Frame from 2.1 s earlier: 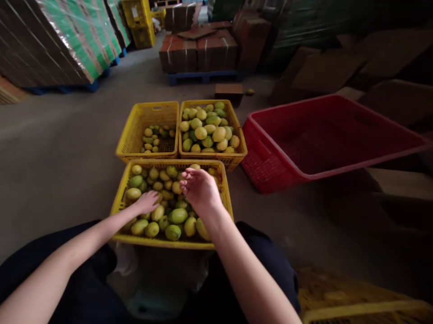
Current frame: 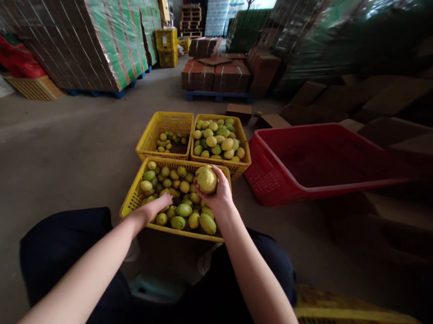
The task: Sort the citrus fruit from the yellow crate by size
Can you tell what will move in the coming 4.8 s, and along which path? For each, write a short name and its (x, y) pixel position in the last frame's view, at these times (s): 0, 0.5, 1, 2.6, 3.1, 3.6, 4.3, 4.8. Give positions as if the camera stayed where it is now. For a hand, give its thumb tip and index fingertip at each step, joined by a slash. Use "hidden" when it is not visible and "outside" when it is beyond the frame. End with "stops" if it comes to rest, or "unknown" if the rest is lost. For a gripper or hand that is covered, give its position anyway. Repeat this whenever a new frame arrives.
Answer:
large bumpy yellow citrus fruit: (207, 181) (188, 184) (184, 179) (177, 177) (180, 175) (183, 172) (191, 170) (187, 171)
large smooth yellow citrus fruit: hidden (154, 174) (159, 172) (166, 173) (166, 170) (163, 167) (161, 163) (162, 162)
right hand: (211, 168)/(205, 171) (192, 171)/(189, 175) (191, 163)/(184, 169) (181, 164)/(179, 162) unknown

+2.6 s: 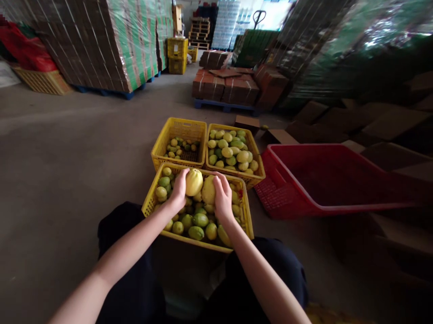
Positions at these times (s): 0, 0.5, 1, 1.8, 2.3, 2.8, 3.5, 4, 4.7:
large bumpy yellow citrus fruit: (209, 190) (213, 188) (217, 185) (224, 183) (218, 183) (216, 186) (214, 181) (220, 178) (220, 173)
large smooth yellow citrus fruit: (194, 183) (194, 180) (192, 177) (189, 172) (190, 171) (197, 179) (194, 169) stops
left hand: (188, 167)/(191, 172) (190, 166)/(194, 170) (188, 162)/(199, 161) (183, 165)/(197, 163) (182, 162)/(191, 159) (194, 166)/(197, 168) (193, 162)/(198, 157) (194, 166)/(195, 153) (185, 168)/(189, 153)

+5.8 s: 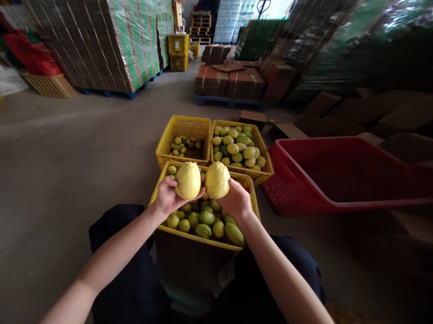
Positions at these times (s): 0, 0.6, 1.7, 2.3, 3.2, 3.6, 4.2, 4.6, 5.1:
large bumpy yellow citrus fruit: (217, 180) (221, 178) (217, 179) (221, 184) (216, 184) (231, 184) (231, 186) (225, 187) (195, 193)
large smooth yellow citrus fruit: (188, 181) (190, 180) (188, 177) (192, 185) (192, 183) (205, 172) (214, 182) (207, 178) (149, 151)
left hand: (177, 183)/(192, 163) (182, 182)/(196, 166) (201, 193)/(200, 165) (196, 199)/(199, 173) (196, 164)/(200, 167) (191, 157)/(200, 147) (200, 167)/(205, 159) (193, 168)/(199, 160) (155, 155)/(162, 147)
right hand: (228, 178)/(215, 175) (232, 176)/(218, 174) (210, 186)/(215, 169) (207, 197)/(220, 171) (219, 176)/(213, 177) (239, 173)/(230, 168) (239, 172)/(236, 170) (231, 175)/(228, 171) (201, 179)/(197, 179)

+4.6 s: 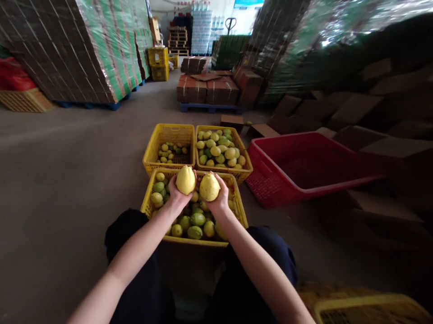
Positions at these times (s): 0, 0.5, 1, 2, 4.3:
large bumpy yellow citrus fruit: (209, 187) (184, 196) hidden hidden hidden
large smooth yellow citrus fruit: (186, 180) (149, 165) (146, 167) (208, 146) (204, 148)
left hand: (179, 173)/(184, 164) (142, 164)/(148, 155) (139, 166)/(145, 157) (213, 144)/(209, 139) (184, 194)/(186, 193)
right hand: (213, 175)/(210, 172) (188, 183)/(185, 183) (186, 183)/(185, 183) (219, 173)/(217, 169) (230, 182)/(231, 178)

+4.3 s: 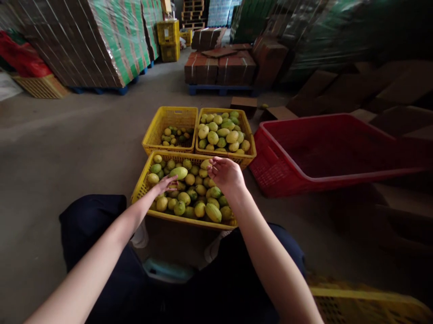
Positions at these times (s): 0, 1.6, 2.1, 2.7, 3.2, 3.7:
large green citrus fruit: (179, 173) (222, 157) (217, 162) (217, 158) (209, 152) hidden
small yellow citrus fruit: (200, 210) (200, 210) (200, 210) (200, 212) (175, 142) (167, 154)
left hand: (178, 175)/(181, 175) (194, 202)/(187, 195) (186, 196)/(186, 195) (203, 214)/(204, 205) (172, 134)/(179, 131) (163, 141)/(174, 139)
right hand: (216, 160)/(217, 157) (230, 148)/(225, 146) (225, 151)/(222, 152) (225, 148)/(223, 148) (215, 141)/(210, 142) unknown

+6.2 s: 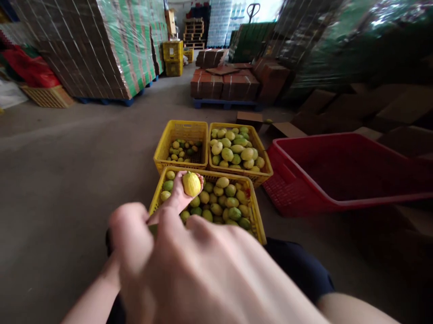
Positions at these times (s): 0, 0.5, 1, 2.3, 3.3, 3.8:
large green citrus fruit: hidden (216, 183) (215, 192) (210, 188) (219, 185) (218, 185)
right hand: (156, 257)/(141, 232) (204, 187)/(218, 171) (200, 202)/(217, 180) (196, 196)/(211, 177) (223, 174)/(218, 178) (222, 174)/(214, 181)

